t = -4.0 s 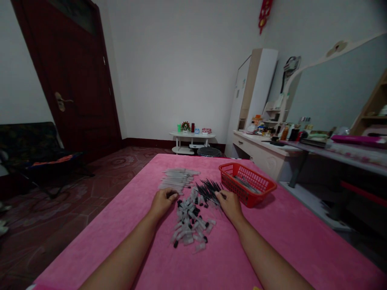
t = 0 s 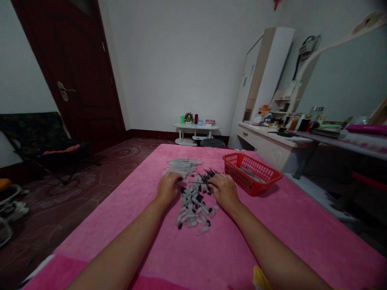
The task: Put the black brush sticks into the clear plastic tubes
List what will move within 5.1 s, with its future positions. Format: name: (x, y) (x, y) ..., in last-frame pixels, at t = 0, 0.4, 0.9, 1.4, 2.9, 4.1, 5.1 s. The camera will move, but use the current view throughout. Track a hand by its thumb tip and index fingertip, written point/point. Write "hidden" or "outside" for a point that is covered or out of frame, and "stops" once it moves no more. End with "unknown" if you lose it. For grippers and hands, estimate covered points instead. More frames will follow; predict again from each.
clear plastic tube: (183, 180) (185, 180) (177, 178) (180, 179) (189, 184) stops
thin black brush stick: (204, 180) (200, 180) (186, 182) hidden hidden hidden hidden
left hand: (182, 181)/(183, 180) (186, 184)/(188, 183) (176, 176)/(177, 175) (180, 179)/(183, 177) (192, 188)/(194, 185) stops
right hand: (211, 185)/(208, 184) (208, 185)/(206, 185) (212, 182)/(210, 181) (210, 193)/(208, 191) (205, 185)/(202, 182) stops

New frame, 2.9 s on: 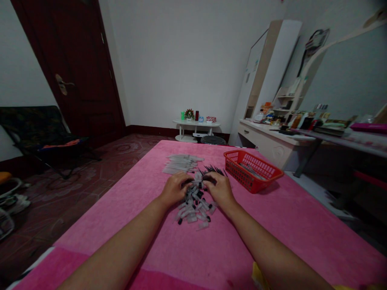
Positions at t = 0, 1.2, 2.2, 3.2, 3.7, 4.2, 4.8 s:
clear plastic tube: (190, 180) (191, 180) (191, 181) (191, 181) (191, 180) (174, 167) (175, 171)
left hand: (193, 184)/(195, 182) (192, 183)/(194, 181) (192, 184)/(194, 182) (192, 183)/(195, 182) (190, 184)/(194, 182) (181, 169)/(176, 167) (182, 170)/(175, 169)
right hand: (206, 181)/(202, 179) (203, 180)/(203, 181) (203, 181)/(204, 183) (203, 182)/(204, 185) (202, 183)/(206, 190) (216, 176)/(214, 176) (216, 186)/(214, 182)

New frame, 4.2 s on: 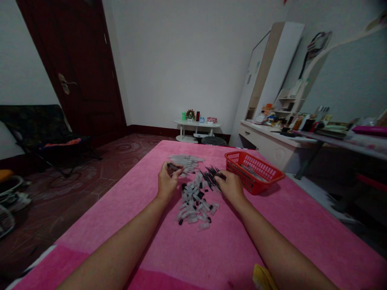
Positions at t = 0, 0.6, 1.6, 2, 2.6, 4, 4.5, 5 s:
right hand: (216, 177)/(215, 177) (216, 187)/(215, 183) (210, 189)/(206, 187) (210, 187)/(208, 187) (210, 185)/(205, 176) (211, 188)/(211, 182) (213, 186)/(215, 182) (206, 184)/(205, 181)

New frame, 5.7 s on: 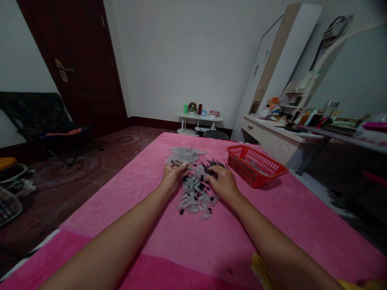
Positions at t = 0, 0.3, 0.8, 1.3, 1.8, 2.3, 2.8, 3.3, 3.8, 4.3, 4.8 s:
clear plastic tube: (180, 164) (181, 165) (183, 167) (190, 170) (247, 147) (257, 161) hidden hidden hidden hidden hidden
small clear cap: (206, 175) (206, 173) (207, 175) (206, 181) (236, 143) (249, 161) hidden hidden hidden hidden hidden
left hand: (188, 164)/(182, 164) (188, 162)/(183, 162) (192, 165)/(186, 164) (193, 169)/(186, 167) (179, 162)/(179, 160) (182, 172)/(184, 165) (186, 156)/(186, 147) (193, 145)/(192, 143) (194, 148)/(191, 148) (191, 152)/(186, 152) (192, 153)/(190, 150)
right hand: (207, 176)/(206, 173) (208, 175)/(205, 172) (209, 174)/(207, 173) (206, 179)/(208, 180) (249, 151)/(246, 148) (257, 157)/(259, 157) (220, 174)/(216, 174) (219, 173)/(216, 174) (216, 174)/(213, 176) (216, 176)/(214, 179) (215, 176)/(213, 180)

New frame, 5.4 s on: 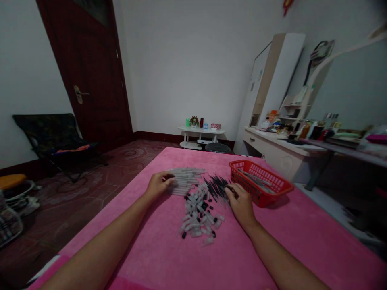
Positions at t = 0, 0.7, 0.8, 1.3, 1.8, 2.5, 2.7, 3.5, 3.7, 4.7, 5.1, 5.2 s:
clear plastic tube: hidden (181, 190) (181, 191) (180, 183) (186, 187) (193, 189) (186, 185) (180, 183) stops
thin black brush stick: hidden hidden hidden (221, 191) (212, 191) (203, 192) (194, 185) hidden hidden hidden hidden hidden
left hand: (174, 178)/(175, 176) (176, 195)/(177, 197) (176, 195)/(178, 198) (180, 181)/(182, 176) (182, 191)/(189, 186) (189, 196)/(198, 192) (183, 188)/(189, 183) (179, 184)/(183, 180) (179, 185)/(183, 180) stops
right hand: (227, 189)/(224, 188) (216, 199)/(219, 200) (216, 200)/(219, 200) (224, 194)/(223, 192) (220, 194)/(214, 191) (213, 195)/(207, 192) (217, 184)/(214, 178) (199, 188)/(202, 185) (198, 192)/(201, 190) (208, 190)/(201, 186) (203, 189)/(198, 187) (197, 186)/(196, 185)

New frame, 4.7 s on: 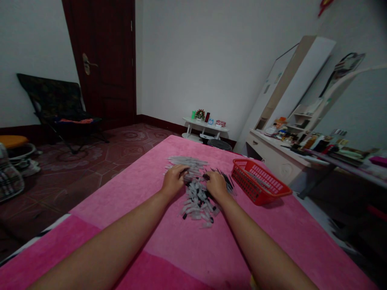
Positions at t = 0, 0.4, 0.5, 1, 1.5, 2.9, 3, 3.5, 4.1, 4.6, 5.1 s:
clear plastic tube: (187, 171) (189, 172) (188, 171) (189, 173) (197, 179) (201, 182) stops
left hand: (186, 172)/(191, 169) (187, 173)/(192, 169) (187, 173)/(192, 169) (188, 174)/(193, 171) (195, 182)/(201, 179) (197, 186)/(204, 183) stops
right hand: (211, 181)/(204, 176) (206, 179)/(202, 176) (201, 176)/(199, 174) (203, 176)/(201, 173) (210, 184)/(207, 180) (212, 185)/(208, 186) (212, 184)/(210, 190) (210, 186)/(209, 186) (210, 186)/(209, 189) (211, 185)/(211, 192) (210, 184)/(210, 196)

